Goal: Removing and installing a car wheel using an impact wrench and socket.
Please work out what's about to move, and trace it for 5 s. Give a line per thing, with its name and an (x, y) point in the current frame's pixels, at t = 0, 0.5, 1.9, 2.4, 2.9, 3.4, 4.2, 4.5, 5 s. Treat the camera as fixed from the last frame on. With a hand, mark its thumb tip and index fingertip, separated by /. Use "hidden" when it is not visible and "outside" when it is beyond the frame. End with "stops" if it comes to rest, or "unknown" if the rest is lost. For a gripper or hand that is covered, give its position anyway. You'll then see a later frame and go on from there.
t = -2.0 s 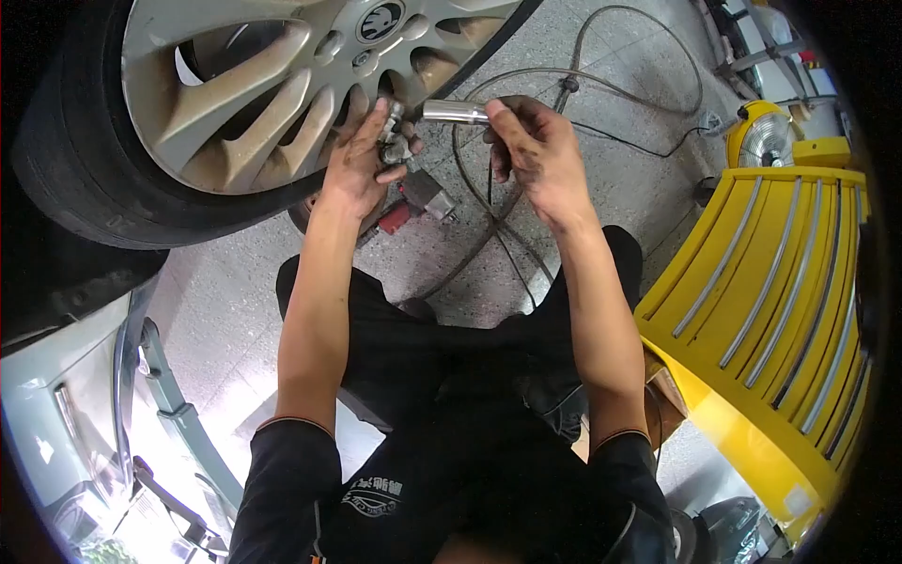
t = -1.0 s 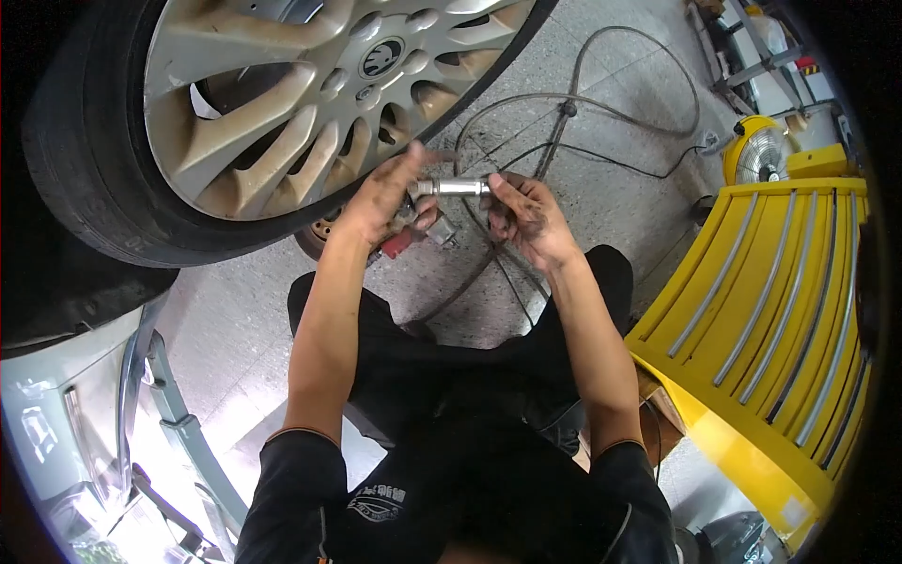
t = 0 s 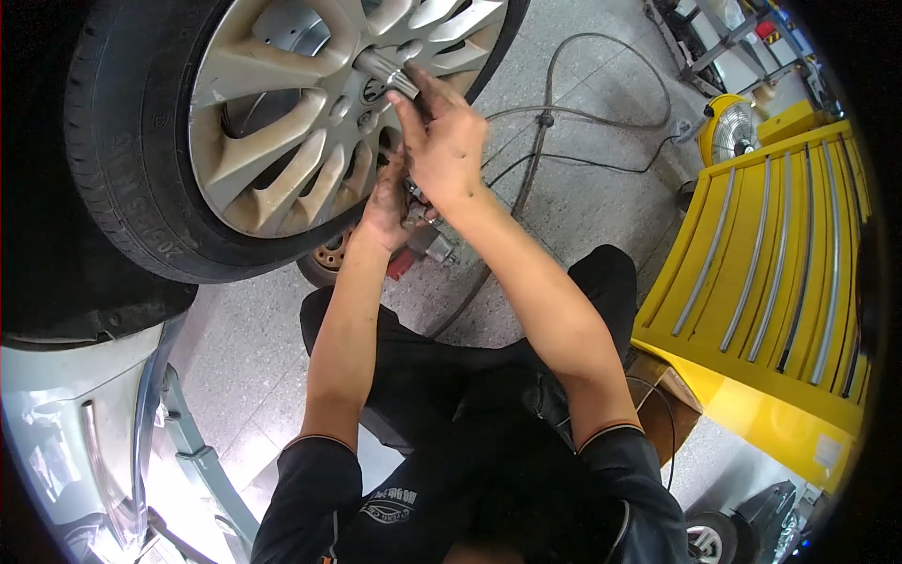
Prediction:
chrome deep socket: (388, 72) (391, 69) (390, 69) (387, 67) (472, 164) (464, 165) (423, 95) stops
handful of lug bolts: (420, 206) (437, 185) (428, 176) (438, 174) (438, 160) (434, 152) hidden hidden (432, 160)
left hand: (397, 142)/(432, 157) (426, 139)/(449, 167) (422, 141)/(429, 139) (436, 142)/(441, 137) (427, 139)/(428, 140) (424, 132)/(425, 139) (417, 106)/(434, 125) (414, 103)/(432, 121) (423, 127)/(433, 135)
right hand: (396, 93)/(418, 68) (391, 67)/(412, 86) (411, 61)/(410, 93) (413, 50)/(390, 89) (482, 175)/(494, 180) (475, 179)/(480, 180) (446, 97)/(437, 120) (440, 94)/(433, 125) (440, 94)/(431, 117)

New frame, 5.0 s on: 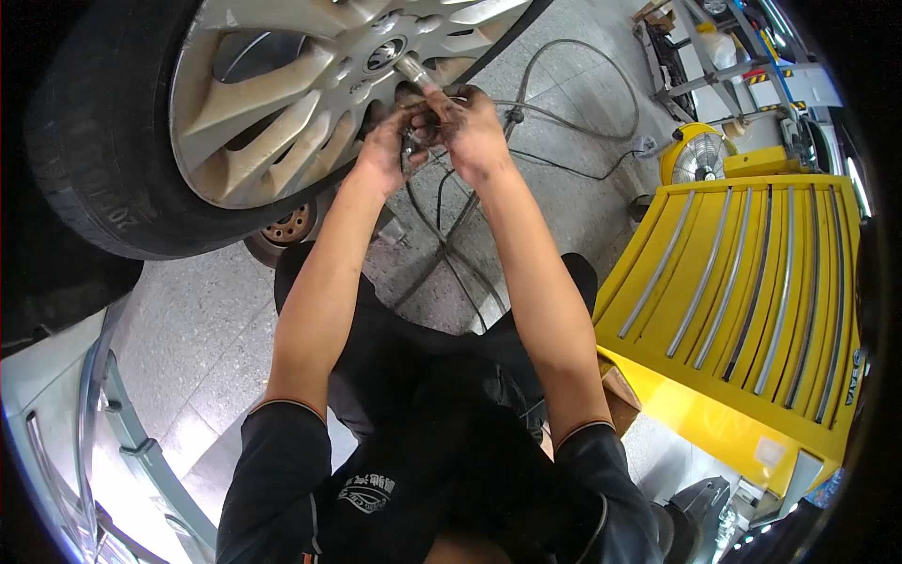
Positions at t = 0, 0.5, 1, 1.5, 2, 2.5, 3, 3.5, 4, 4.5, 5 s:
chrome deep socket: (416, 73) (418, 72) (465, 127) (482, 171) (453, 195) (449, 183) (416, 133) (370, 91) (364, 93) (343, 82) (343, 83)
handful of lug bolts: (411, 142) (407, 165) (423, 153) (449, 170) (425, 198) (420, 174) hidden hidden hidden hidden hidden
left hand: (409, 107)/(418, 117) (415, 128)/(425, 130) (439, 145)/(433, 146) (449, 179)/(454, 159) (428, 202)/(432, 189) (423, 177)/(423, 171) (387, 114)/(404, 119) (325, 103)/(366, 95) (319, 96)/(375, 96) (306, 97)/(348, 83) (328, 97)/(357, 108)
right hand: (441, 77)/(424, 98) (443, 73)/(419, 93) (498, 124)/(493, 137) (513, 157)/(511, 182) (481, 169)/(479, 197) (481, 176)/(471, 195) (450, 150)/(427, 154) (381, 115)/(389, 116) (374, 118)/(381, 111) (347, 106)/(357, 117) (367, 87)/(357, 128)

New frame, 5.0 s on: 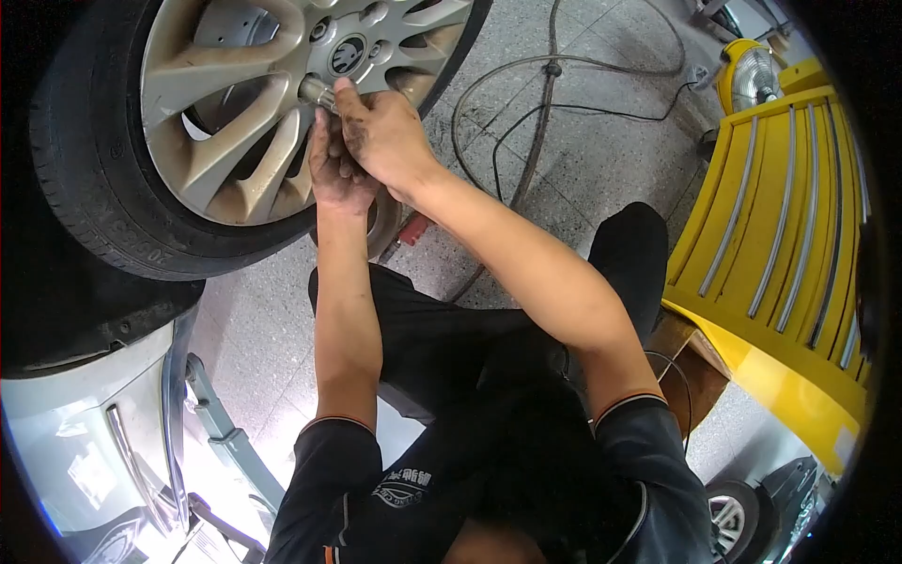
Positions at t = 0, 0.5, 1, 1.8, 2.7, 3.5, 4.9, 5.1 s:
chrome deep socket: (320, 93) (324, 93) (324, 92) (320, 91) (429, 110) (394, 16) (421, 72) (364, 159)
grey and red impact wrench: (416, 226) (416, 226) (416, 226) (416, 226) (416, 226) (416, 226) (416, 226) (429, 196)
left hand: (315, 108)/(344, 109) (324, 126)/(346, 130) (398, 150)/(417, 140) (390, 140)/(387, 124) (388, 93)/(413, 93) (383, 26)/(410, 21) (417, 83)/(432, 71) (372, 179)/(382, 150)
right hand: (339, 90)/(351, 126) (344, 87)/(347, 122) (353, 80)/(349, 114) (341, 79)/(339, 113) (460, 114)/(462, 125) (409, 32)/(425, 45) (460, 158)/(453, 171) (411, 223)/(412, 233)

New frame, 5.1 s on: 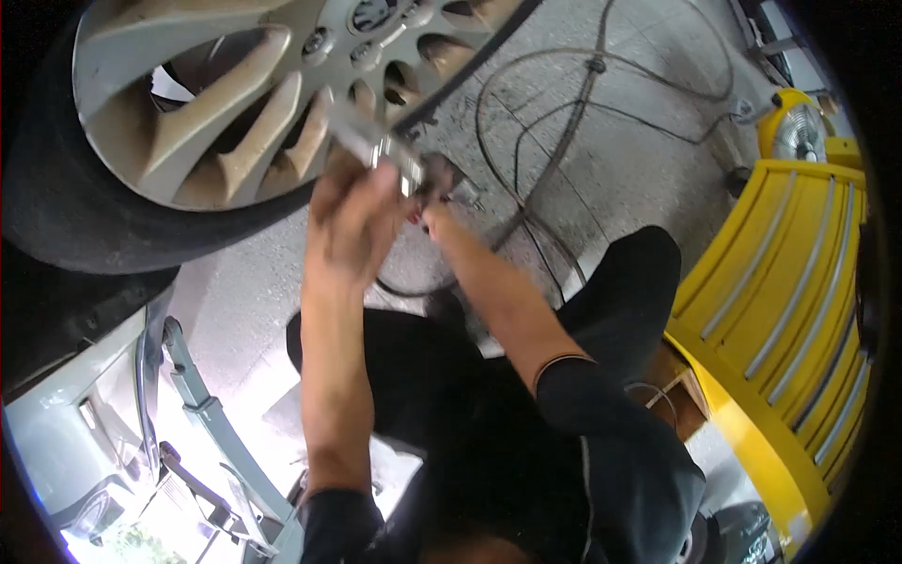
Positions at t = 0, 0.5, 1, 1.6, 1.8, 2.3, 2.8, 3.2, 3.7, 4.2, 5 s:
chrome deep socket: (378, 147) (368, 227) (474, 121) (475, 109) (444, 106) (385, 67) (377, 66) (375, 65) (382, 23) outside (374, 2)
grey and red impact wrench: (443, 180) (450, 180) (563, 95) (514, 214) (479, 217) (489, 195) (489, 163) (483, 155) (552, 201) (628, 82) (567, 124)
long air hose: (564, 141) (564, 141) (598, 327) (600, 159) (607, 144) (634, 173) (645, 152) (646, 139) (666, 169) (669, 118) (665, 158)
left hand: (384, 176)/(402, 136) (386, 220)/(381, 196) (471, 104)/(481, 111) (475, 81)/(503, 98) (459, 93)/(465, 109) (399, 57)/(423, 59) (401, 57)/(428, 68) (386, 56)/(412, 69) (414, 25)/(444, 43) outside (427, 7)/(449, 20)
right hand: (416, 199)/(415, 208) (437, 195)/(446, 198) (577, 172)/(564, 155) (544, 240)/(539, 190) (550, 212)/(524, 166) (504, 182)/(493, 144) (483, 166)/(475, 121) (476, 161)/(467, 124) (496, 167)/(486, 132) (547, 131)/(533, 84) (498, 142)/(489, 115)

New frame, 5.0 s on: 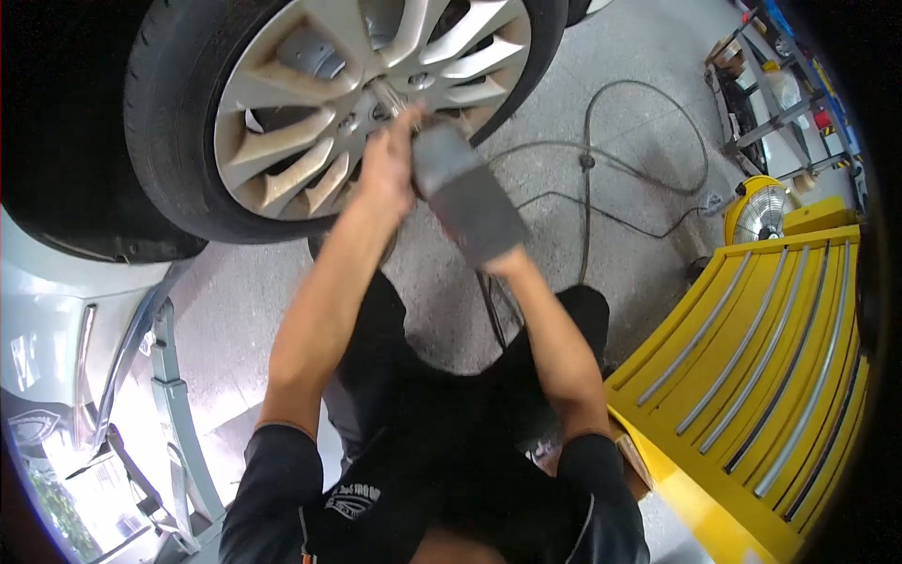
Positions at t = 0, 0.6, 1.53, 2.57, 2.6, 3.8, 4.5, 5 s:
chrome deep socket: (390, 99) (419, 116) hidden hidden hidden (426, 84) hidden hidden
grey and red impact wrench: (467, 193) (475, 185) (487, 236) (415, 207) (413, 208) (504, 159) (478, 160) (616, 342)
long air hose: (586, 233) (591, 249) (605, 245) (569, 229) (573, 233) (591, 206) (620, 236) (734, 226)
left hand: (419, 112)/(435, 121) (443, 112)/(449, 121) (436, 145)/(454, 155) (369, 118)/(384, 125) (366, 118)/(382, 123) (433, 80)/(478, 89) (436, 74)/(451, 90) (438, 123)/(439, 134)
right hand: (457, 215)/(455, 194) (464, 221)/(463, 198) (479, 251)/(474, 219) (427, 228)/(426, 184) (427, 228)/(425, 185) (491, 199)/(492, 172) (478, 207)/(471, 177) (592, 372)/(611, 339)

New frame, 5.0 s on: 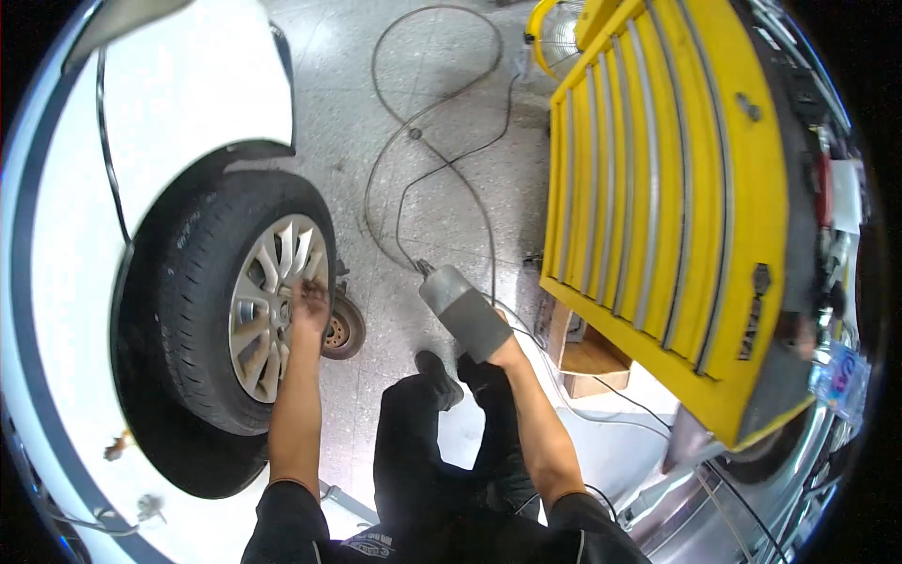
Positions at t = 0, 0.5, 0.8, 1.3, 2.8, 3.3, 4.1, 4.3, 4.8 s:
chrome deep socket: hidden hidden (354, 87) outside hidden hidden hidden hidden (111, 162)
grey and red impact wrench: (464, 312) (543, 182) hidden outside (203, 2) (166, 22) (115, 102) (107, 120) (111, 174)
long air hose: (472, 190) outside (374, 13) outside hidden outside hidden hidden hidden
small black object: hidden hidden hidden hidden hidden (91, 47) (48, 154) (45, 192) (59, 230)
left hand: (305, 279)/(311, 284) (413, 245)/(426, 254) (373, 76)/(384, 96) outside (209, 0)/outside (175, 9)/(175, 6) (115, 85)/(117, 83) (106, 113)/(109, 111) (109, 164)/(108, 159)
right hand: (461, 337)/(459, 313) (512, 212)/(513, 178) outside outside outside (90, 47)/(93, 50) (47, 153)/(50, 154) (45, 192)/(47, 193) (59, 227)/(61, 228)

